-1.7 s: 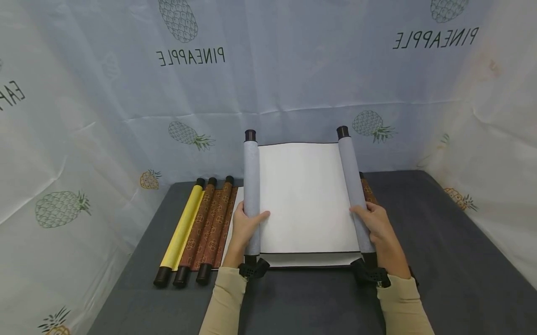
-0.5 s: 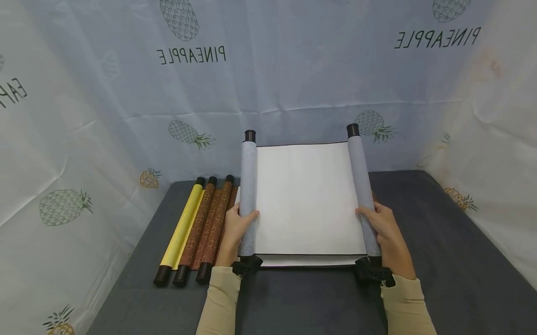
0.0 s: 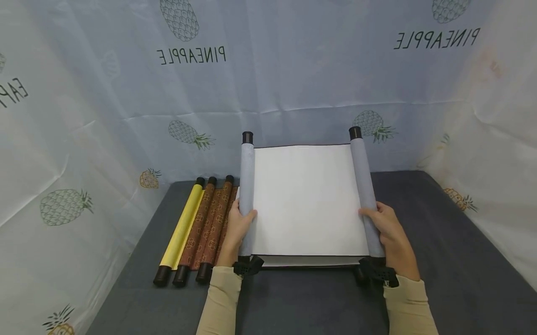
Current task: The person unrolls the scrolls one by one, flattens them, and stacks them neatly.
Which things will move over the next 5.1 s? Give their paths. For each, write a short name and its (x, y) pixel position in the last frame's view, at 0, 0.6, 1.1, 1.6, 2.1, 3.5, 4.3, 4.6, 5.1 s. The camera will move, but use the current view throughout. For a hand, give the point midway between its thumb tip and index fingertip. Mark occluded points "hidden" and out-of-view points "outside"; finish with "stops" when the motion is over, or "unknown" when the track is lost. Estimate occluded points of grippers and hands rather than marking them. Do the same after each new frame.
left hand: (247, 205) (248, 206) (247, 206) (245, 206) (241, 202) (241, 208) (236, 202) (235, 200) (240, 203)
right hand: (367, 207) (370, 208) (374, 206) (377, 208) (381, 204) (385, 210) (395, 207) (396, 208) (398, 211)

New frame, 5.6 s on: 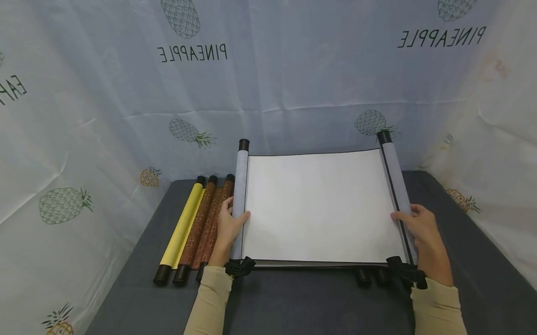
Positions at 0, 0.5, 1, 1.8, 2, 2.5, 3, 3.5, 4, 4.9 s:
gray-blue scroll with black end caps: (319, 206) (321, 207) (325, 207) (329, 212) (329, 213) (327, 214) (321, 214) (319, 213) (319, 212) (317, 217)
left hand: (239, 206) (238, 205) (239, 199) (246, 208) (244, 208) (240, 208) (232, 207) (232, 206) (229, 207) (232, 214)
right hand: (407, 211) (412, 212) (420, 212) (426, 215) (427, 215) (427, 215) (424, 215) (423, 211) (422, 212) (415, 217)

